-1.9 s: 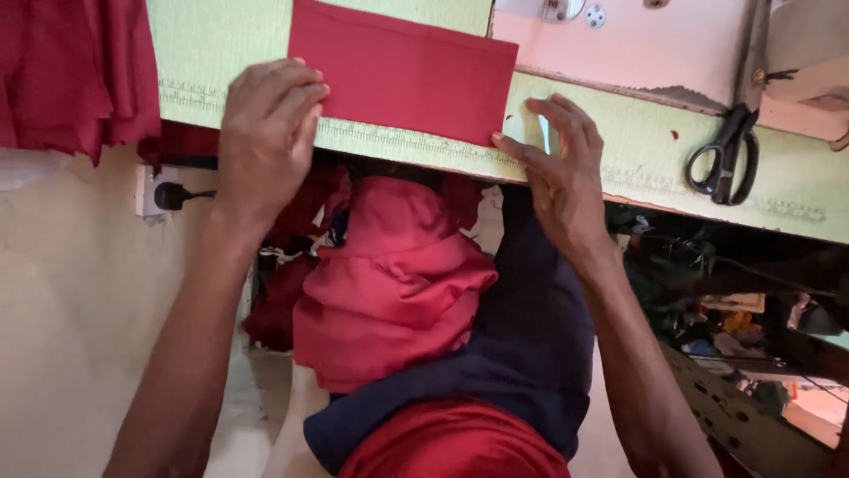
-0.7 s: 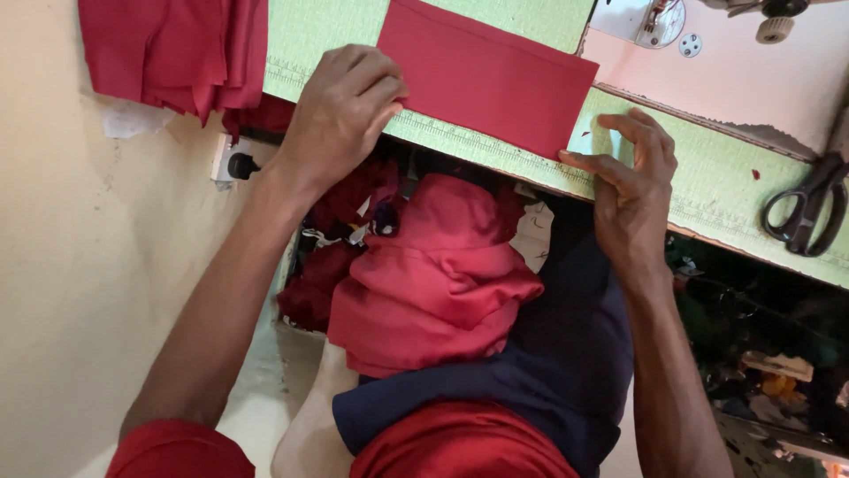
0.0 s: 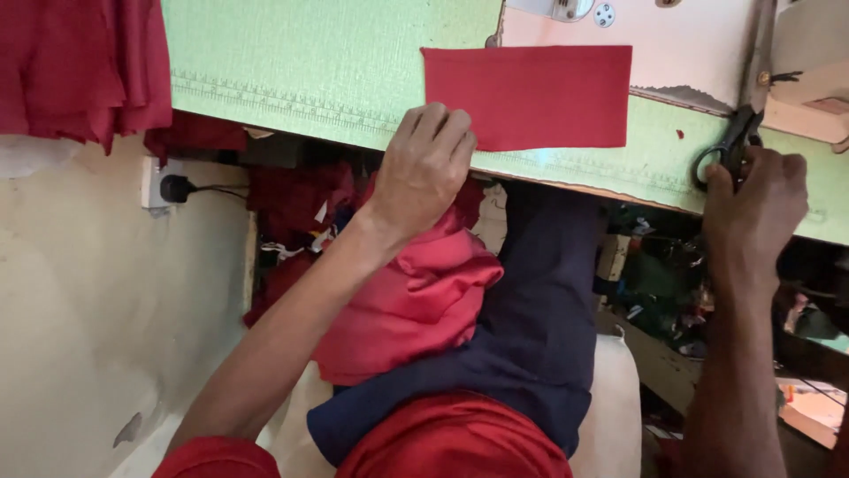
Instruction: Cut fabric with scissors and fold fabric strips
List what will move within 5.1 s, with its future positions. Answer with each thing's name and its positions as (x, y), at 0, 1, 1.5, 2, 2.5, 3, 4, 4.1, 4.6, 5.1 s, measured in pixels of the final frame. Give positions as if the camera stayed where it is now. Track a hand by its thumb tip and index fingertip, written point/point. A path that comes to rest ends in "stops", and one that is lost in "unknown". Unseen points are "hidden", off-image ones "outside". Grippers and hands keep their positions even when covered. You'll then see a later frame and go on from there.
black-handled tailor scissors: (752, 100) (497, 247) (495, 233) (484, 201) (482, 185) (519, 203) (535, 231) (537, 236) (549, 192) (568, 195)
red fabric strip: (525, 98) (529, 94) (525, 93) (519, 93) (518, 94) (546, 85) (407, 100) (407, 98) (458, 111) (463, 112)
left hand: (456, 128)/(461, 142) (480, 146)/(473, 139) (460, 135)/(454, 135) (457, 136)/(451, 136) (456, 137)/(451, 139) (469, 174)/(463, 188) (445, 19)/(446, 1) (448, 14)/(444, 8) (486, 70)/(478, 29) (492, 73)/outside
right hand: (719, 167)/(745, 154) (495, 322)/(498, 337) (489, 310)/(494, 323) (484, 274)/(480, 287) (481, 249)/(476, 269) (511, 286)/(515, 303) (533, 303)/(531, 320) (534, 305)/(535, 323) (534, 277)/(592, 262) (547, 270)/(591, 278)

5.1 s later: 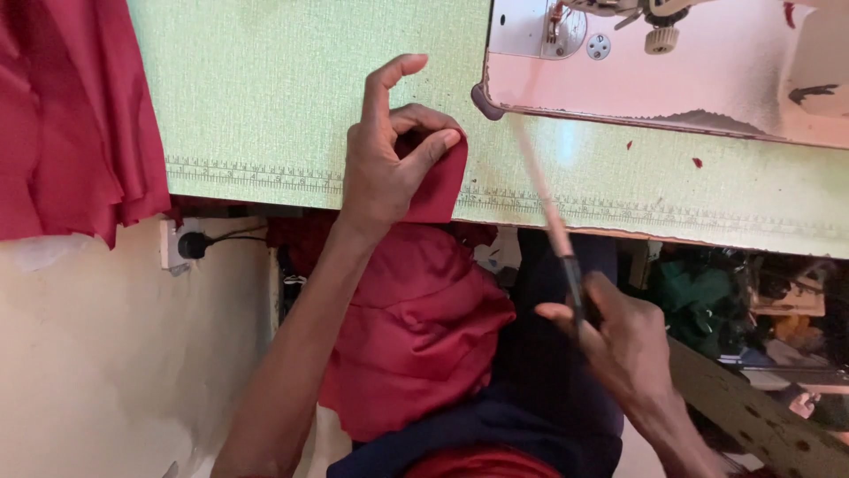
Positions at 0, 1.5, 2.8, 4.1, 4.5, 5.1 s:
black-handled tailor scissors: (558, 234) (727, 116) stops
red fabric strip: (430, 175) (388, 17) hidden hidden hidden hidden
red fabric strip: hidden hidden hidden (390, 346) (389, 176) (400, 194)
left hand: (456, 134)/(420, 62) (334, 94)/(335, 58) (348, 255)/(355, 247) (237, 325)/(240, 322) (295, 66)/(258, 30) unknown
right hand: (542, 313)/(589, 320) outside (456, 295)/(461, 278) (525, 362)/(527, 351) (488, 307)/(482, 304) (448, 351)/(452, 297)

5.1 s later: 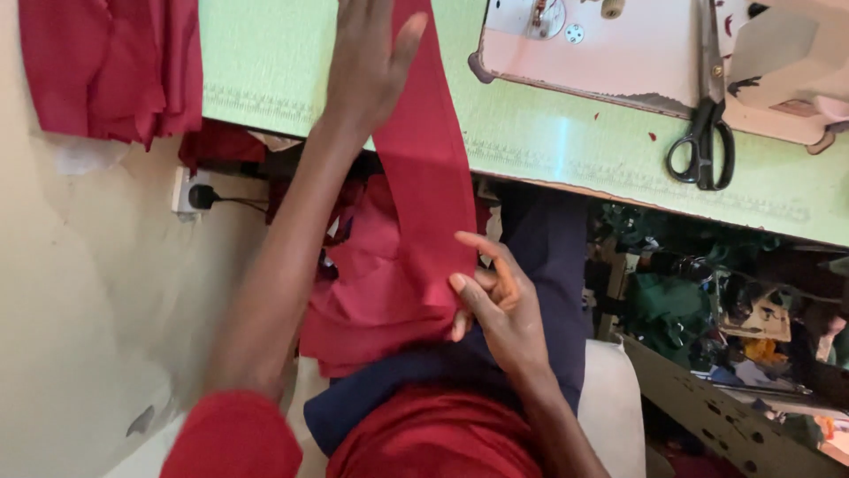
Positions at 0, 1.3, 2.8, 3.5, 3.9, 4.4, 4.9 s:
red fabric strip: (424, 146) (410, 97) (438, 90) (415, 81) (427, 81) stops
right hand: (455, 281)/(459, 242) (453, 179)/(468, 188) (481, 170)/(480, 141) (514, 153)/(491, 141) stops

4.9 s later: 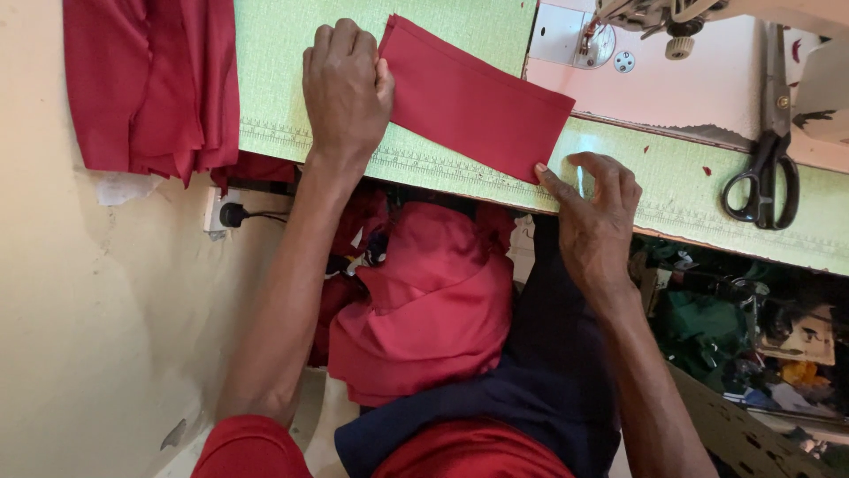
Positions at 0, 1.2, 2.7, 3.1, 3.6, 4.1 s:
black-handled tailor scissors: (776, 117) (776, 117) (776, 117) (776, 117) (776, 117) (648, 307)
red fabric strip: (471, 100) (461, 113) (435, 131) (438, 133) (555, 155) (554, 155)
left hand: (377, 61)/(372, 50) (417, 99)/(404, 42) (345, 140)/(361, 131) (367, 141)/(362, 144) (494, 181)/(494, 191) (496, 183)/(492, 190)
right hand: (562, 182)/(539, 166) (563, 170)/(535, 154) (558, 176)/(520, 176) (556, 177)/(519, 179) (759, 206)/(787, 177) (614, 357)/(601, 359)

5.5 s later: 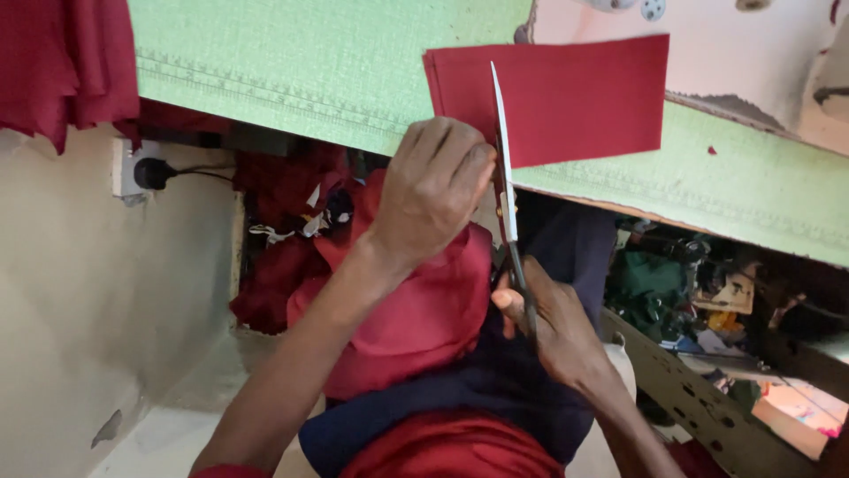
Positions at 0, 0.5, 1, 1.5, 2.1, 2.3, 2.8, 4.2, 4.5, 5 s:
black-handled tailor scissors: (507, 212) (487, 192) (600, 243) (625, 296) (576, 273) (561, 255) (560, 226) (579, 223) (575, 200) (565, 203)
red fabric strip: (550, 102) (550, 107) (592, 85) (478, 35) (420, 41) (428, 46) (428, 48) (436, 55) stops
left hand: (492, 149)/(483, 155) (492, 157)/(483, 161) (525, 128)/(528, 107) (478, 98)/outside (479, 116)/(475, 23) (487, 124)/(481, 30) (484, 131)/(485, 36) (490, 139)/(480, 37) (489, 142)/(481, 37) (507, 136)/(483, 39)
right hand: (497, 297)/(500, 308) (500, 268)/(503, 292) (559, 303)/(549, 314) (570, 331)/(551, 352) (546, 354)/(544, 377) (514, 347)/(528, 358) (503, 324)/(555, 313) (527, 325)/(575, 316) (513, 304)/(566, 293) (518, 306)/(556, 306)

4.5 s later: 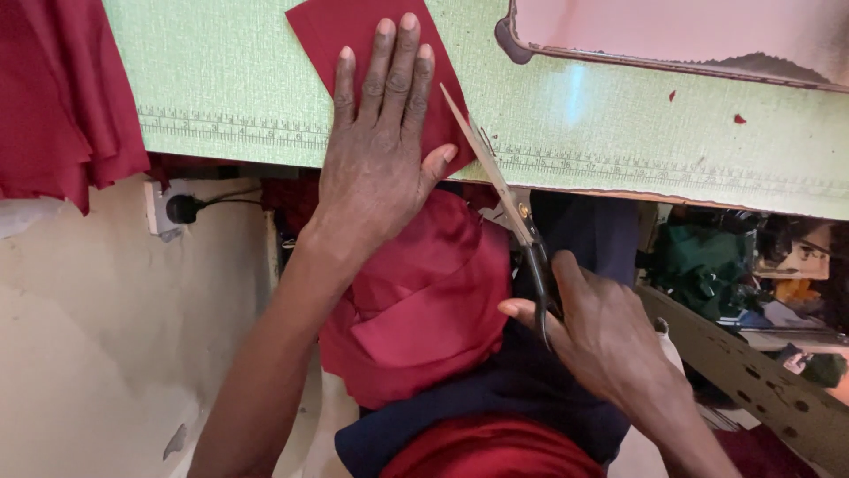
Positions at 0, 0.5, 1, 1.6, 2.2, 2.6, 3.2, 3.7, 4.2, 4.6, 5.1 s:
black-handled tailor scissors: (519, 215) (511, 217) (508, 207) (533, 281) (555, 186) (549, 174) (805, 129) outside stops
red fabric strip: (381, 74) (384, 75) (389, 72) (382, 93) (411, 134) (422, 132) (374, 57) (361, 39) outside outside outside
left hand: (460, 147)/(428, 45) (473, 141)/(431, 46) (465, 145)/(430, 46) outside (430, 60)/(429, 46) (447, 65)/outside outside (362, 131)/(353, 123) outside outside outside
right hand: (506, 310)/(563, 293) (511, 312)/(554, 308) (512, 290)/(548, 304) (518, 347)/(521, 360) (537, 285)/(599, 261) (537, 277)/(595, 252) (725, 185)/(743, 220) (401, 176)/(405, 137) outside outside outside

